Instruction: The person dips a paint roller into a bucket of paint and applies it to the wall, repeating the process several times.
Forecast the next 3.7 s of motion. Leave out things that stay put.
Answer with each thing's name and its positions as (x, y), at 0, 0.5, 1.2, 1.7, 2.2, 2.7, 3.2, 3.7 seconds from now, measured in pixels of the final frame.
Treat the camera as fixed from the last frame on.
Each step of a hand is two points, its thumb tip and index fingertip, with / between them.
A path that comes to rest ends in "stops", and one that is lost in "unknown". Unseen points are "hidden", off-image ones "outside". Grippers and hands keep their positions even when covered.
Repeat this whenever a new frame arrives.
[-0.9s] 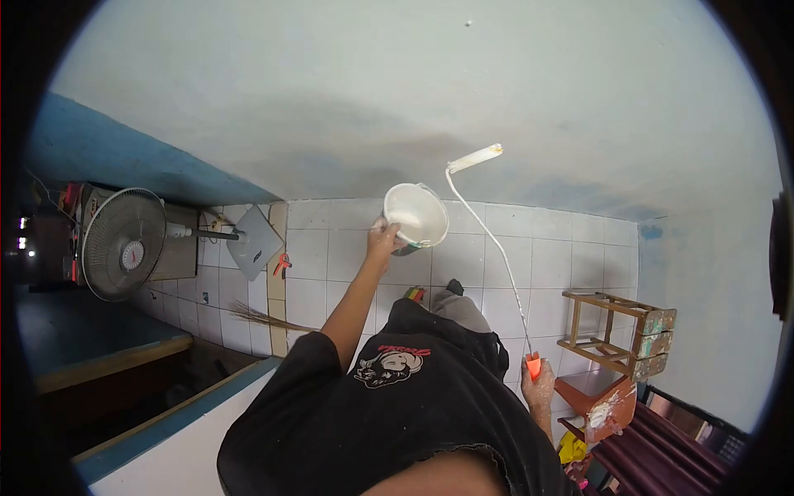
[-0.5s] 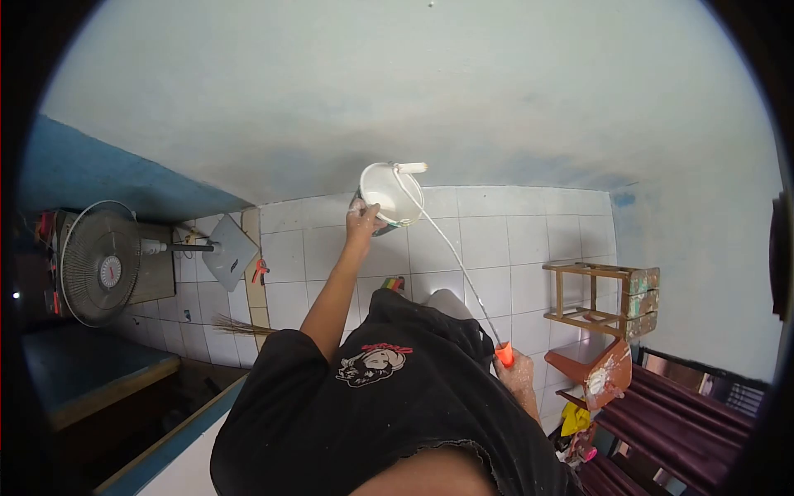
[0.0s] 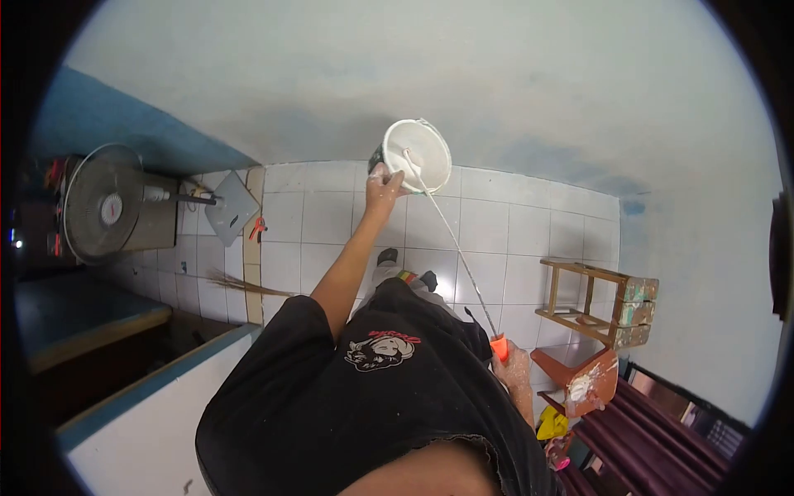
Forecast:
paint-spattered black bucket: (413, 156) (424, 158) (413, 139) (413, 130) (432, 121) (446, 111) (453, 118) (456, 122)
long paint roller with orange handle: (455, 242) (469, 241) (459, 239) (453, 240) (461, 233) (475, 217) (482, 211) (491, 216)
left hand: (402, 173)/(397, 175) (413, 182)/(407, 184) (411, 171)/(401, 178) (432, 169)/(420, 177) (446, 163)/(434, 171) (461, 151)/(445, 159) (472, 157)/(456, 166) (478, 155)/(464, 167)
right hand: (492, 350)/(501, 345) (512, 343)/(520, 339) (491, 343)/(496, 345) (474, 355)/(471, 364) (472, 341)/(470, 356) (480, 322)/(477, 334) (484, 321)/(480, 335) (500, 326)/(495, 336)

